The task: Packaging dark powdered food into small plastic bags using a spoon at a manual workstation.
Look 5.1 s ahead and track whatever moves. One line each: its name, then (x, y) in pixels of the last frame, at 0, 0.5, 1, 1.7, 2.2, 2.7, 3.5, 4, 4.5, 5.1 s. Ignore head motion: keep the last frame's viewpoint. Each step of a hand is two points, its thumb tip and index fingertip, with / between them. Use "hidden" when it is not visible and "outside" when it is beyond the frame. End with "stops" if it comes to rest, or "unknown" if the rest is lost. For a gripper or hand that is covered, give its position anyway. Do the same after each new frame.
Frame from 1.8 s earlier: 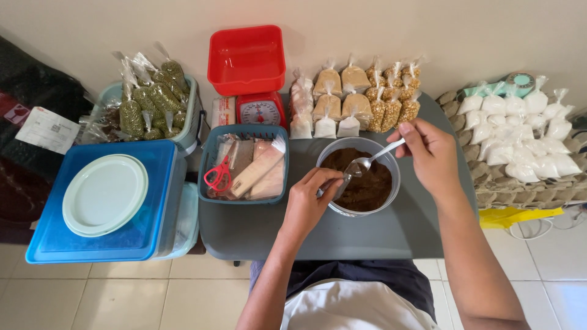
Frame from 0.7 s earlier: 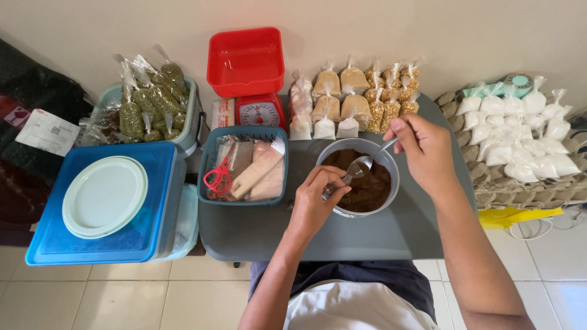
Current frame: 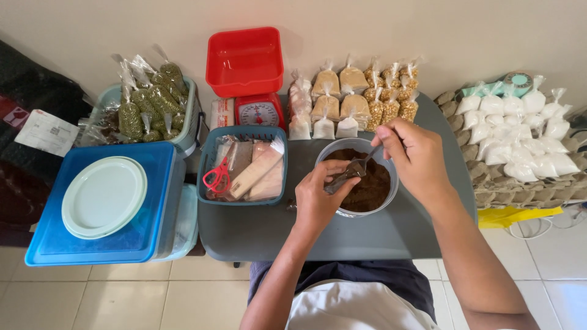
metal spoon: (370, 156) (364, 157) (360, 157) (384, 159) (376, 171) (352, 180) stops
narrow clear plastic bag with dark powder: (332, 185) (332, 183) (326, 183) (303, 162) (301, 161) (305, 161) (303, 164) (304, 146) (335, 124) (336, 128)
left hand: (359, 180)/(344, 165) (357, 178)/(343, 158) (350, 175)/(338, 162) (319, 150)/(310, 151) (305, 146)/(297, 146) (312, 144)/(305, 144) (303, 161)/(284, 140) (313, 186)/(304, 158) (320, 193)/(314, 173) (322, 196)/(314, 178)
right hand: (380, 125)/(375, 145) (373, 136)/(370, 153) (389, 150)/(376, 154) (419, 142)/(403, 150) (395, 154)/(384, 161) (396, 154)/(402, 146) (303, 157)/(306, 154) (305, 130)/(301, 129) (346, 96)/(342, 97) (346, 100)/(342, 100)

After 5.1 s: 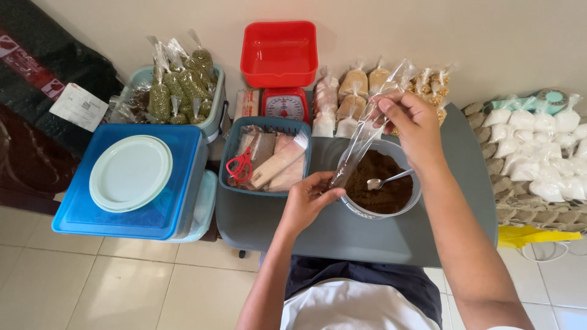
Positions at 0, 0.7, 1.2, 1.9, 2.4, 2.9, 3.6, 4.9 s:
metal spoon: (393, 178) (393, 178) (393, 178) (393, 178) (393, 178) (393, 178) (393, 178) (423, 172)
narrow clear plastic bag with dark powder: (367, 128) (362, 135) (356, 149) (338, 154) (340, 156) (351, 163) (354, 169) (350, 173)
left hand: (345, 194)/(337, 176) (342, 186)/(338, 180) (339, 187)/(341, 185) (342, 179)/(330, 157) (323, 180)/(322, 167) (351, 171)/(350, 162) (363, 171)/(362, 161) (350, 174)/(353, 168)
right hand: (382, 101)/(377, 101) (375, 111)/(370, 111) (371, 117)/(364, 113) (341, 136)/(342, 137) (353, 144)/(357, 133) (377, 155)/(383, 143) (379, 170)/(385, 157) (404, 170)/(401, 164)

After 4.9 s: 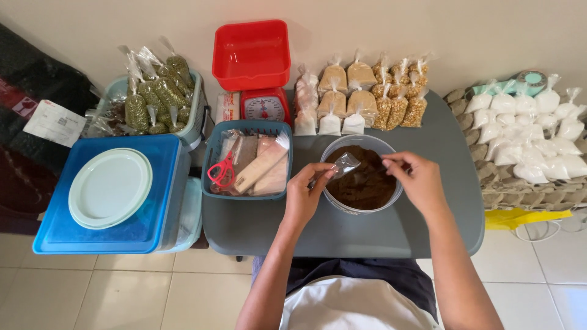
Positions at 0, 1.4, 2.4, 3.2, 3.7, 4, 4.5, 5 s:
metal spoon: (393, 170) (390, 163) (398, 158) (400, 150) (388, 152) (376, 155) (375, 155) (370, 158)
left hand: (330, 174)/(333, 167) (332, 174)/(333, 167) (334, 173)/(337, 167) (336, 177)/(340, 169) (340, 175)/(343, 168) (343, 177)/(343, 170) (355, 173)/(345, 157) (351, 172)/(345, 155)
right hand: (386, 164)/(382, 159) (413, 149)/(402, 151) (427, 142)/(413, 147) (437, 125)/(422, 134) (418, 125)/(404, 135) (402, 131)/(391, 140) (388, 147)/(381, 143) (384, 152)/(380, 155)

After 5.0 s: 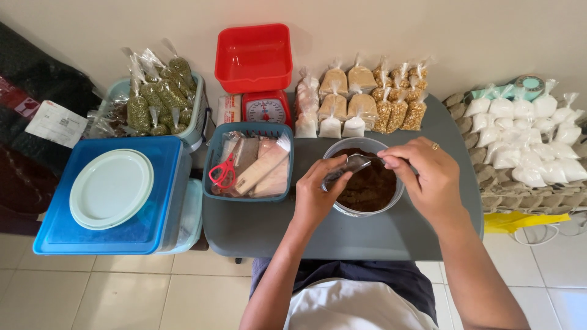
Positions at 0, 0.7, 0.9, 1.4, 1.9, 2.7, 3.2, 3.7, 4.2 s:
metal spoon: (371, 159) (406, 142) (401, 147) (393, 153) (376, 172) (378, 165) stops
narrow clear plastic bag with dark powder: (332, 177) (311, 162) (303, 164) (300, 159) (306, 157) (304, 164) (305, 160) (305, 161) (245, 49)
left hand: (351, 174)/(346, 158) (313, 156)/(312, 151) (295, 146)/(292, 142) (294, 147)/(293, 145) (305, 145)/(303, 142) (291, 151)/(290, 142) (315, 172)/(308, 158) (310, 159)/(306, 152) (221, 8)/outside
right hand: (385, 154)/(380, 157) (448, 129)/(440, 131) (440, 136)/(431, 138) (425, 140)/(416, 143) (395, 155)/(399, 149) (306, 148)/(309, 147) (303, 143)/(308, 140) (306, 153)/(311, 132) (419, 154)/(421, 146)

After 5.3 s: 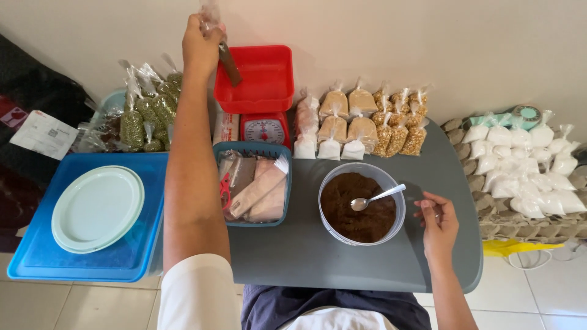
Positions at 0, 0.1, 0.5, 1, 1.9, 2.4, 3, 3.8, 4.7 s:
narrow clear plastic bag with dark powder: (222, 49) (222, 49) (222, 48) (224, 49) (229, 47) (235, 43) (229, 44) (228, 48) (223, 44)
left hand: (220, 26)/(212, 24) (220, 31)/(216, 31) (224, 45)/(217, 44) (220, 28)/(207, 6) (217, 32)/(213, 15) (217, 27)/(230, 16) (216, 36)/(226, 21) (222, 39)/(232, 25) (208, 36)/(202, 28)

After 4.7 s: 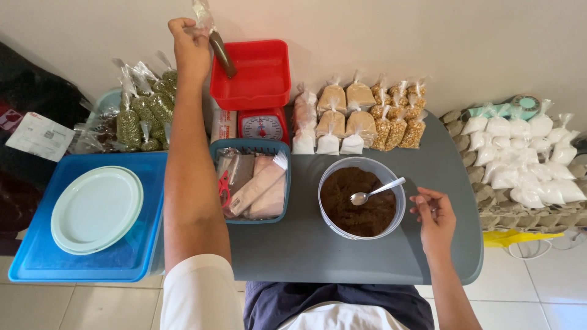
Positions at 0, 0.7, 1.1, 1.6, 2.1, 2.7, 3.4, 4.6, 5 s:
pack of narrow plastic bags: (258, 185) (258, 185) (258, 185) (266, 170) (266, 177) (261, 178) stops
empty narrow clear plastic bag: hidden hidden hidden hidden hidden hidden (271, 162) (288, 142) (336, 130)
left hand: (200, 32)/(193, 24) (195, 44)/(187, 30) (210, 155)/(203, 144) (266, 168)/(257, 160) (280, 165)/(277, 159) (266, 156)/(266, 153) (277, 176)/(266, 151) (273, 173)/(264, 160) (271, 168)/(260, 160)
right hand: (420, 198)/(420, 192) (415, 196)/(421, 195) (407, 194)/(405, 199) (410, 200)/(415, 192) (411, 199)/(417, 191) (303, 176)/(304, 164) (273, 154)/(274, 151) (311, 123)/(315, 118) (379, 112)/(390, 110)

